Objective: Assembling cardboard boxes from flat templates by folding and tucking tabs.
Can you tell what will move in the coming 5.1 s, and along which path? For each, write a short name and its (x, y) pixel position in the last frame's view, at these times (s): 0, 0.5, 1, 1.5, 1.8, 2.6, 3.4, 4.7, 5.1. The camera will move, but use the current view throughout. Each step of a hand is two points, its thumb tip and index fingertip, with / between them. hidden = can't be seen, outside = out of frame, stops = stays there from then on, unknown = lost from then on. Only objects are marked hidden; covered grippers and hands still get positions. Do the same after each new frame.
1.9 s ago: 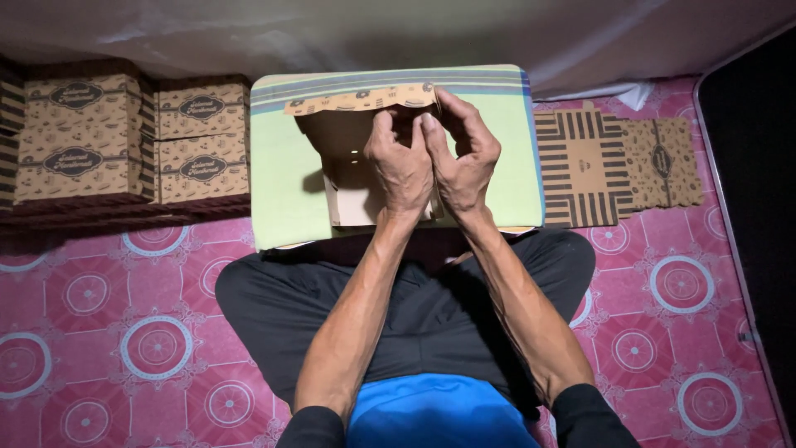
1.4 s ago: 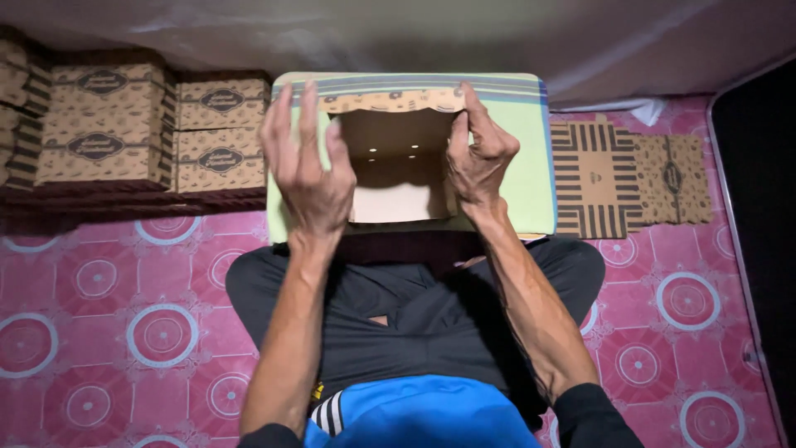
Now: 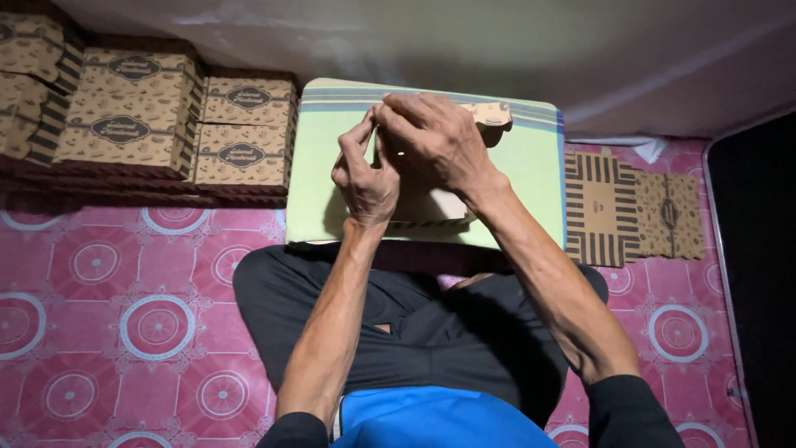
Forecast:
left hand: (378, 128)/(371, 116) (376, 122)/(377, 127) (378, 126)/(378, 122) (372, 134)/(374, 110) (372, 132)/(385, 104) (374, 133)/(382, 109) (376, 132)/(387, 114) (369, 207)/(385, 186) (387, 225)/(383, 190)
right hand: (387, 123)/(376, 110) (389, 128)/(376, 117) (387, 124)/(379, 121) (391, 127)/(383, 122) (394, 130)/(389, 124) (503, 140)/(498, 136) (501, 156)/(499, 131) (482, 218)/(468, 197) (461, 223)/(462, 204)

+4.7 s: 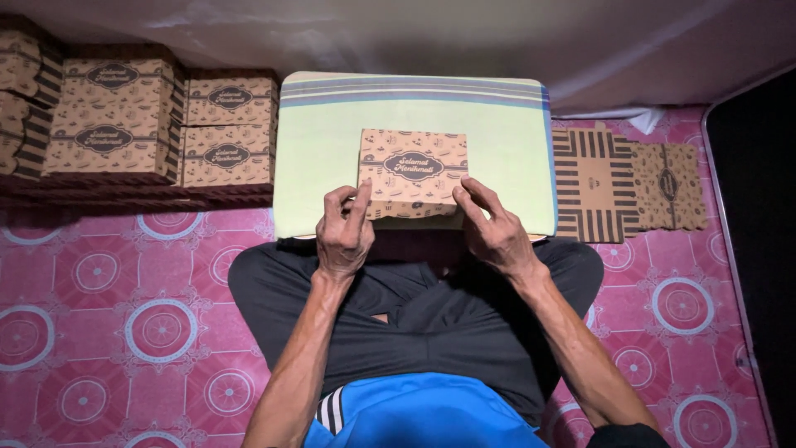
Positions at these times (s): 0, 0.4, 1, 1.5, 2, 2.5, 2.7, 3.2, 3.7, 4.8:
left hand: (354, 203)/(368, 182) (373, 221)/(365, 186) (387, 208)/(381, 189) (381, 206)/(379, 189) (372, 205)/(377, 193) (414, 205)/(408, 196) (406, 205)/(405, 199) (362, 207)/(372, 195) (357, 191)/(352, 203) (358, 175)/(355, 190)
right hand: (470, 208)/(454, 188) (450, 214)/(449, 195) (418, 209)/(401, 194) (437, 210)/(417, 201) (451, 211)/(431, 203) (426, 211)/(421, 206) (430, 208)/(426, 203) (459, 206)/(455, 203) (404, 166)/(423, 133) (405, 164)/(425, 129)

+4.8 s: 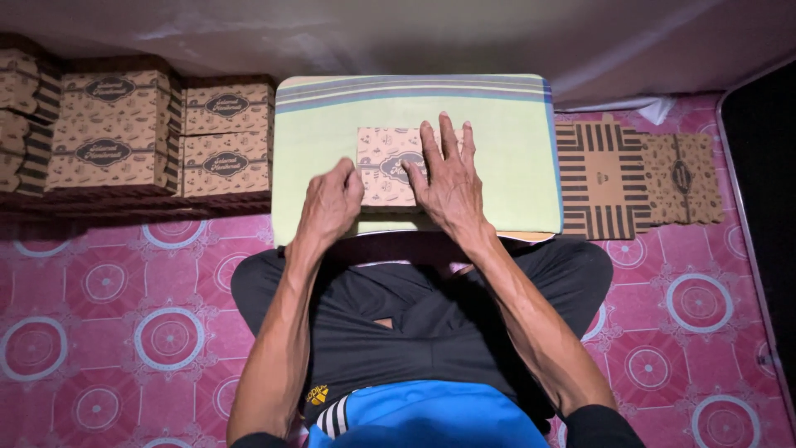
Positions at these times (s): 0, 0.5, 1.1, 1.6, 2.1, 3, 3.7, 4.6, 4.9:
left hand: (359, 177)/(356, 191) (355, 154)/(356, 170) (425, 165)/(421, 134) (427, 165)/(417, 135) (426, 169)/(418, 134) (426, 214)/(426, 168) (369, 217)/(393, 195) (356, 215)/(356, 199) (376, 218)/(358, 192)
right hand: (405, 164)/(424, 127) (408, 165)/(423, 129) (431, 158)/(433, 129) (448, 222)/(449, 190) (455, 199)/(464, 168) (446, 213)/(444, 185) (461, 223)/(449, 203) (450, 215)/(456, 198) (449, 213)/(449, 193)

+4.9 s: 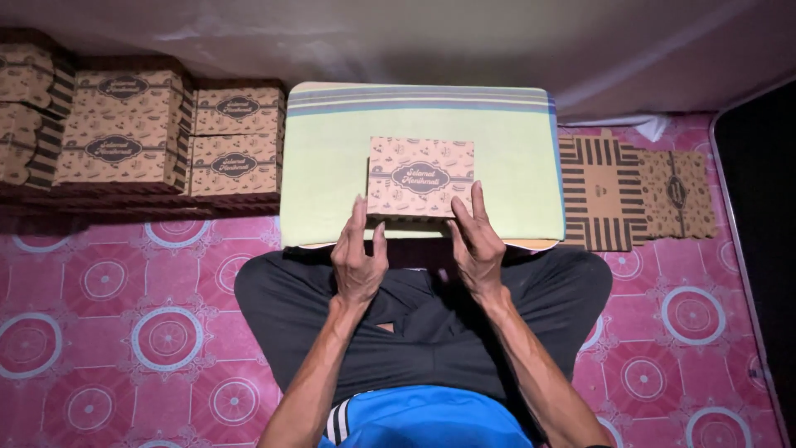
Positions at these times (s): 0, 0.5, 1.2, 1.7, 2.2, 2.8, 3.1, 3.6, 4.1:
printed brown cardboard box: (420, 179) (417, 187) (417, 187) (417, 187) (419, 194) (416, 187) (421, 189) (417, 183) (383, 187)
left hand: (380, 224)/(362, 198) (371, 236)/(344, 202) (320, 255)/(328, 242) (322, 253)/(321, 244) (404, 231)/(388, 187) (365, 223)/(377, 201) (419, 228)/(429, 215) (378, 227)/(364, 204) (367, 228)/(341, 209)
right hand: (452, 220)/(452, 201) (474, 257)/(505, 210) (512, 256)/(503, 242) (513, 250)/(513, 249) (432, 233)/(447, 198) (463, 230)/(450, 215) (433, 228)/(428, 219) (438, 223)/(463, 188) (413, 226)/(422, 200)

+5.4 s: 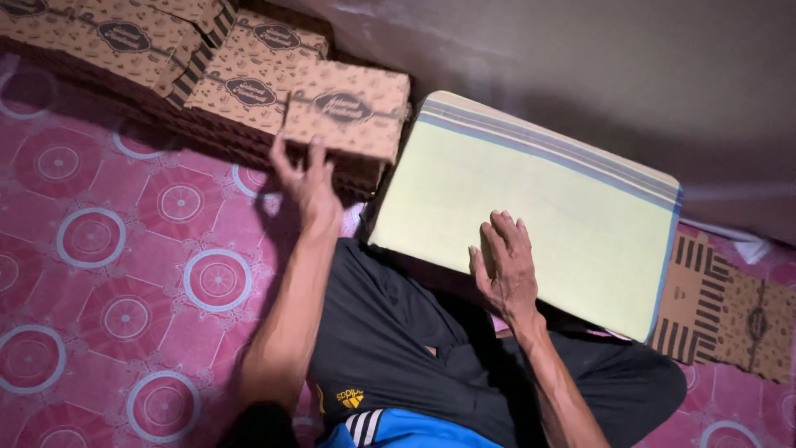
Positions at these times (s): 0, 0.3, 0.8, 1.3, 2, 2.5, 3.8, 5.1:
printed brown cardboard box: (345, 112) (364, 92) (365, 79) (361, 79) (360, 76) (363, 75) (361, 84) (361, 84)
left hand: (319, 136)/(280, 131) (339, 107)/(303, 102) (350, 89)/(321, 109) (341, 88)/(317, 103) (384, 119)/(381, 100) (394, 124)/(381, 90) (414, 267)/(439, 219) (436, 278)/(434, 234)
right hand: (469, 248)/(483, 224) (469, 247)/(482, 224) (468, 247)/(479, 225) (467, 248)/(477, 225) (467, 246)/(477, 223) (472, 248)/(484, 224) (588, 333)/(597, 289) (718, 369)/(730, 355)

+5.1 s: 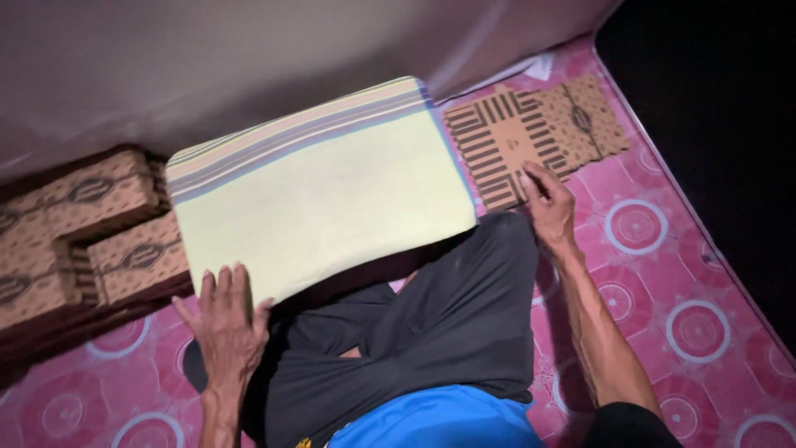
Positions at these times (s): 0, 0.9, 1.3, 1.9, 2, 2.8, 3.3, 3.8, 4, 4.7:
flat cardboard box template: (534, 138) (534, 138) (524, 141) (524, 139) (524, 138) (524, 140) (526, 138) (527, 134) (545, 127) (537, 177)
left hand: (271, 299)/(239, 267) (281, 257)/(262, 228) (283, 252)/(265, 228) (280, 250)/(265, 227) (280, 251)/(265, 226) (281, 251)/(267, 227) (280, 250)/(265, 225) (280, 249)/(265, 225) (281, 248)/(265, 224) (449, 219)/(458, 147)
right hand: (525, 184)/(525, 168) (471, 212)/(492, 186) (474, 214)/(491, 191) (500, 198)/(503, 195) (501, 195)/(507, 195) (502, 198)/(503, 195) (505, 188)/(513, 182) (516, 169)/(519, 166) (556, 148)/(563, 155) (496, 190)/(491, 185)

